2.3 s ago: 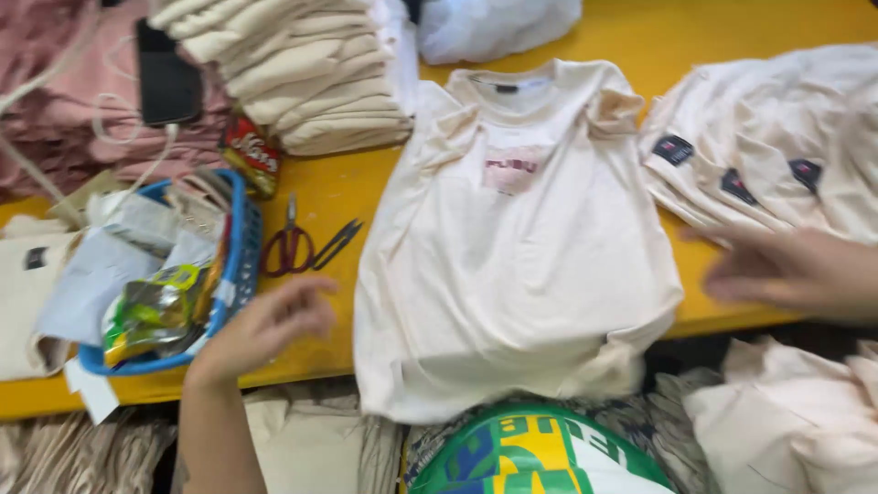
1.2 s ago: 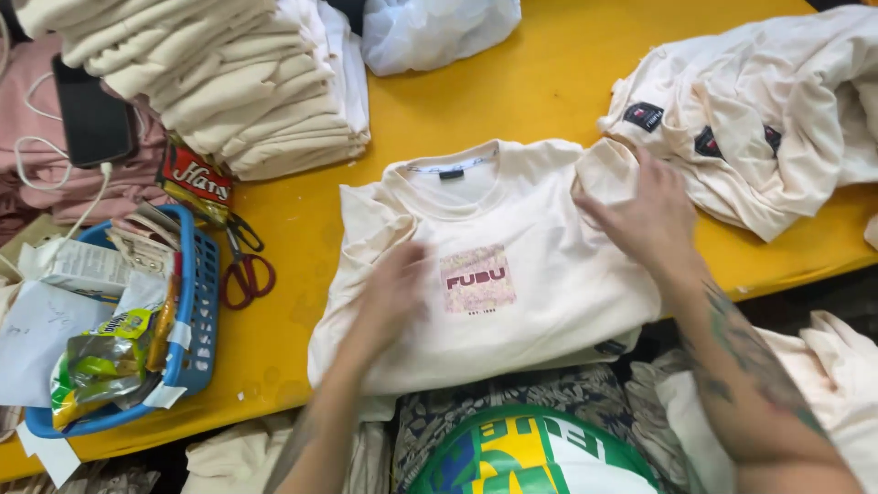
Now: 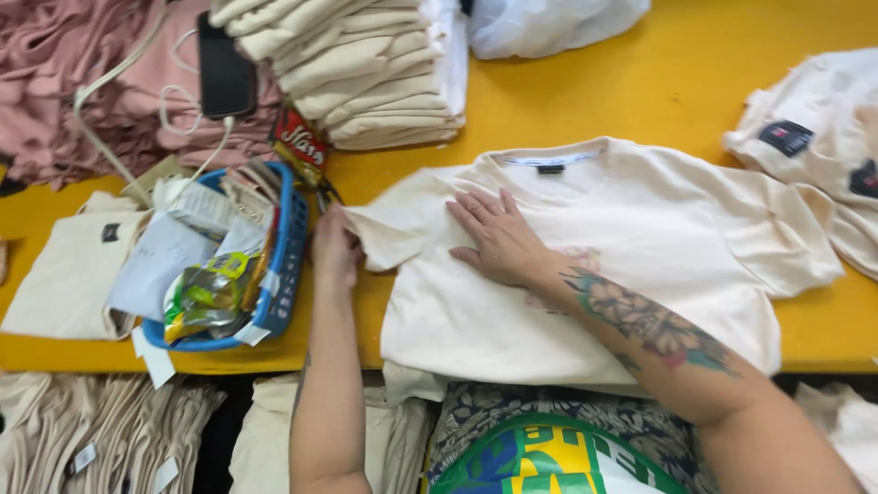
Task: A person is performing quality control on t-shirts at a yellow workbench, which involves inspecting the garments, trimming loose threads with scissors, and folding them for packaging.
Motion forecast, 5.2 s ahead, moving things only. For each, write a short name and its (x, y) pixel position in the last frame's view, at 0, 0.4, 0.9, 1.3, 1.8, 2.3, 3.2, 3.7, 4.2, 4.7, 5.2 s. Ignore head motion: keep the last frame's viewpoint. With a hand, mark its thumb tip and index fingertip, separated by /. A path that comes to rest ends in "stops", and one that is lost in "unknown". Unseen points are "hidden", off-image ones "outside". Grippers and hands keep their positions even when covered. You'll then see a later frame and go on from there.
cream FUBU t-shirt: (576, 274) (565, 273) (592, 272) (601, 270) (604, 275) (616, 283) (602, 281) (591, 271) (587, 274) stops
black thread snips: (327, 196) (327, 196) (327, 196) (327, 196) (327, 196) (327, 196) (327, 196) (327, 196) (336, 191) (383, 237) (402, 242)
left hand: (344, 208)/(339, 205) (348, 222)/(348, 216) (473, 210)/(488, 199) (529, 210)/(544, 191) (503, 300)/(503, 278) (412, 240)/(421, 226) (463, 247)/(456, 225) (395, 214)/(389, 212) (336, 207)/(325, 191) (403, 236)/(393, 213) (429, 237)/(419, 229)
right hand: (453, 254)/(452, 207) (441, 267)/(464, 200) (546, 239)/(562, 205) (588, 291)/(590, 268) (590, 265)/(594, 257) (561, 235)/(558, 218) (449, 201)/(442, 162) (445, 210)/(451, 218) stops

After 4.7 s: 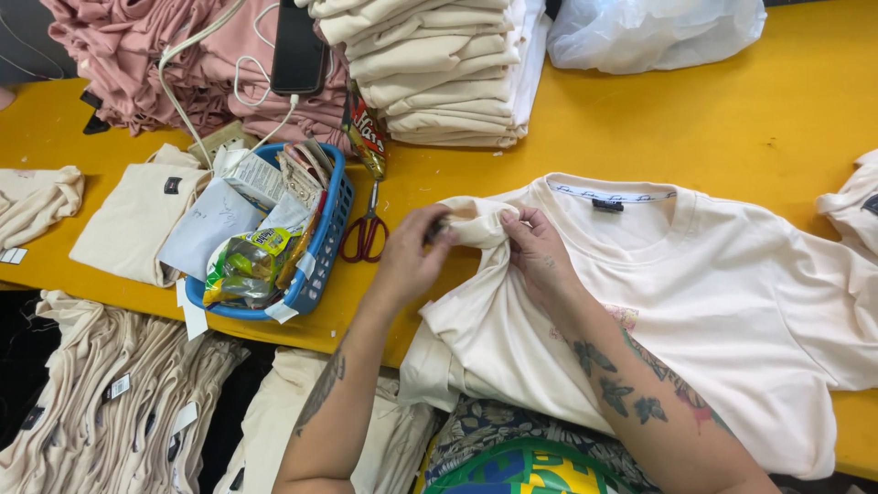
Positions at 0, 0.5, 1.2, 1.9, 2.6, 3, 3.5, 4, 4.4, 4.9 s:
red-handled scissors: (368, 226) (368, 226) (368, 226) (371, 220) (416, 273) (433, 274) (438, 271) (430, 262) stops
black thread snips: (435, 231) (457, 239) (481, 247) (443, 216) stops
left hand: (455, 233)/(449, 209) (481, 240)/(472, 229) (473, 258)/(478, 233) (381, 226)/(362, 210) (421, 292)/(412, 264) (422, 300)/(422, 263) (425, 294)/(425, 262) (412, 286)/(413, 254) stops
right hand: (502, 212)/(509, 215) (497, 216)/(504, 218) (492, 221)/(499, 223) (482, 245)/(481, 238) (488, 233)/(492, 227) (487, 234)/(489, 227) (485, 235)/(488, 229) (490, 232)/(497, 229) stops

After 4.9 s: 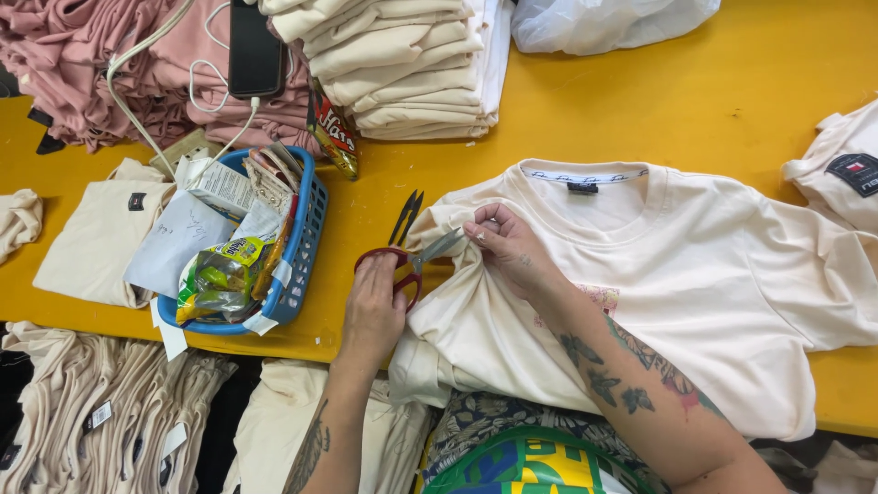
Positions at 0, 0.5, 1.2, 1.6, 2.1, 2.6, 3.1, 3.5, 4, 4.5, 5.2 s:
red-handled scissors: (410, 261) (419, 264) (349, 238) stops
black thread snips: (406, 217) (406, 217) (406, 217) (406, 217) (406, 217) (406, 217) (402, 212) (419, 237) (455, 230) (429, 218) (354, 221)
left hand: (396, 290)/(395, 253) (406, 299)/(404, 258) (355, 254)/(337, 232) (438, 224)/(416, 204) (437, 238)/(425, 199) (428, 214)/(432, 211) (404, 223)/(399, 201) (426, 247)/(424, 209) (451, 243)/(457, 209) (436, 230)/(427, 195) (383, 201)/(382, 200)
right hand: (463, 225)/(471, 219) (460, 228)/(467, 218) (502, 205)/(503, 205) (512, 199)/(505, 197) (516, 199)/(510, 197) (468, 231)/(470, 224) (474, 229)/(480, 223) (475, 229)/(481, 222) (476, 230)/(481, 222) (484, 218)/(484, 213) (464, 308)/(445, 270)

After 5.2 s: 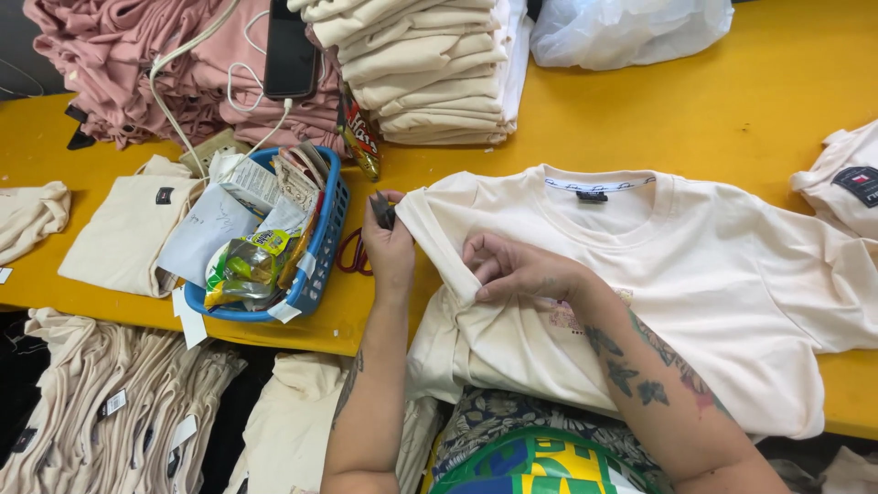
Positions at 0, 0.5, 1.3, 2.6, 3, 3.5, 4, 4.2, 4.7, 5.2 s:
cream FUBU t-shirt: (617, 299) (614, 293) (604, 297) (586, 295) (584, 297) (592, 294) stops
red-handled scissors: (357, 250) (357, 250) (357, 250) (374, 229) (399, 224) (584, 300) (583, 295) (580, 295) (585, 296) (577, 293)
black thread snips: (383, 210) (391, 183) (631, 322) (521, 230) stops
left hand: (403, 199)/(402, 197) (412, 183)/(401, 163) (639, 335)/(653, 307) (409, 220)/(393, 206) (398, 244)/(389, 238) (546, 324)/(565, 281) (545, 319)/(562, 279) (545, 317)/(562, 278) (546, 319)/(562, 283) (538, 320)/(556, 281)
right hand: (478, 303)/(461, 267) (800, 268)/(820, 243) (654, 297)/(701, 313) (662, 275)/(668, 272) (674, 272)/(684, 264) (674, 275)/(676, 276) (670, 276)/(673, 276) (671, 276)/(672, 276) (658, 278)/(665, 278) (651, 281)/(660, 281)

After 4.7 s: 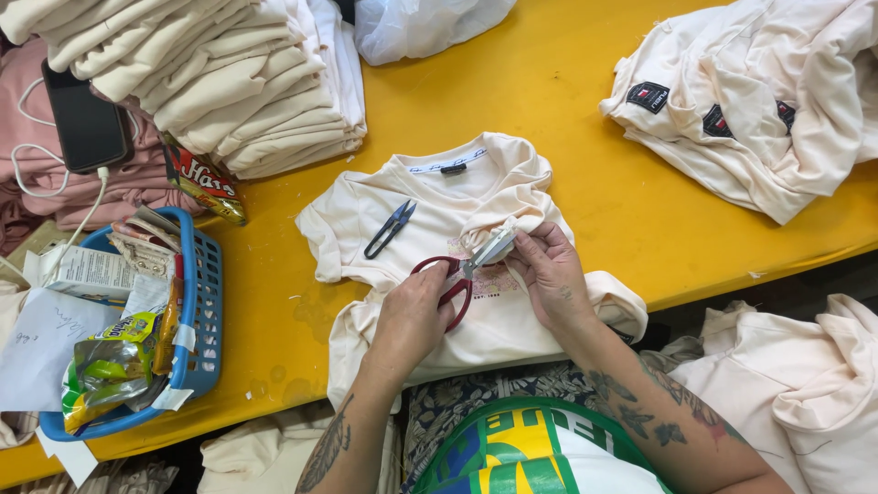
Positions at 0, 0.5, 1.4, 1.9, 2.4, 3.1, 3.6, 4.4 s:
red-handled scissors: (462, 270) (456, 270) (460, 267) (459, 271) (283, 263) (253, 288) stops
left hand: (443, 304)/(446, 265) (437, 307)/(439, 265) (445, 302)/(444, 261) (442, 308)/(445, 266) (296, 275)/(282, 274) (429, 242)/(432, 221) (502, 253)/(501, 225) (426, 163)/(426, 163)
right hand: (518, 232)/(524, 230) (515, 236)/(522, 233) (517, 237)/(526, 233) (508, 245)/(523, 225) (690, 201)/(707, 193) (585, 266)/(573, 230) (578, 257)/(590, 244) (454, 175)/(456, 170)

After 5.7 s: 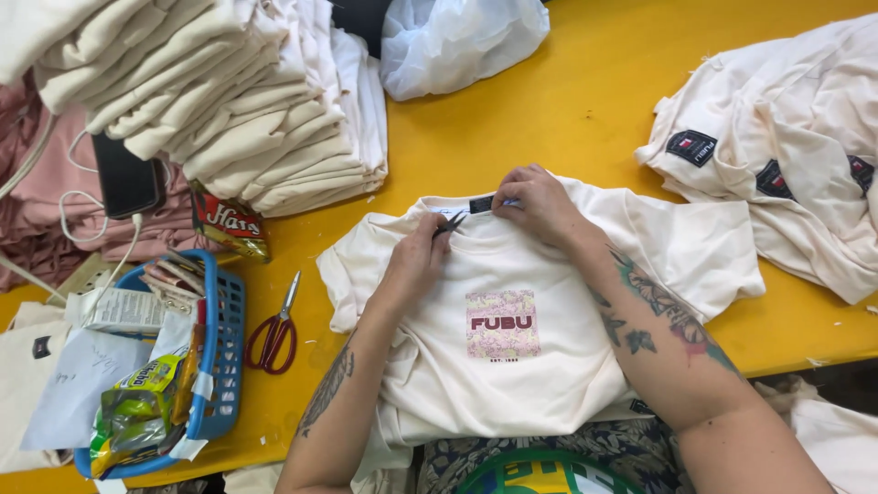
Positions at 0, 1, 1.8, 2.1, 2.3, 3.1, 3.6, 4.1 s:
black thread snips: (449, 224) (461, 222) (353, 263) stops
green and yellow snack bag: (136, 410) (136, 410) (136, 410) (136, 410) (149, 399) (381, 205) (413, 170) (422, 170)
left hand: (445, 233)/(446, 219) (454, 234)/(461, 217) (401, 250)/(377, 205) (225, 325)/(220, 308) (117, 408)/(137, 397) (415, 256)/(424, 250) (422, 216)/(424, 207) (436, 193)/(443, 194)
right hand: (496, 212)/(494, 204) (484, 213)/(477, 192) (493, 196)/(480, 175) (491, 194)/(483, 186) (490, 197)/(483, 190) (419, 185)/(396, 190) (461, 177)/(438, 173) (465, 164)/(438, 167)

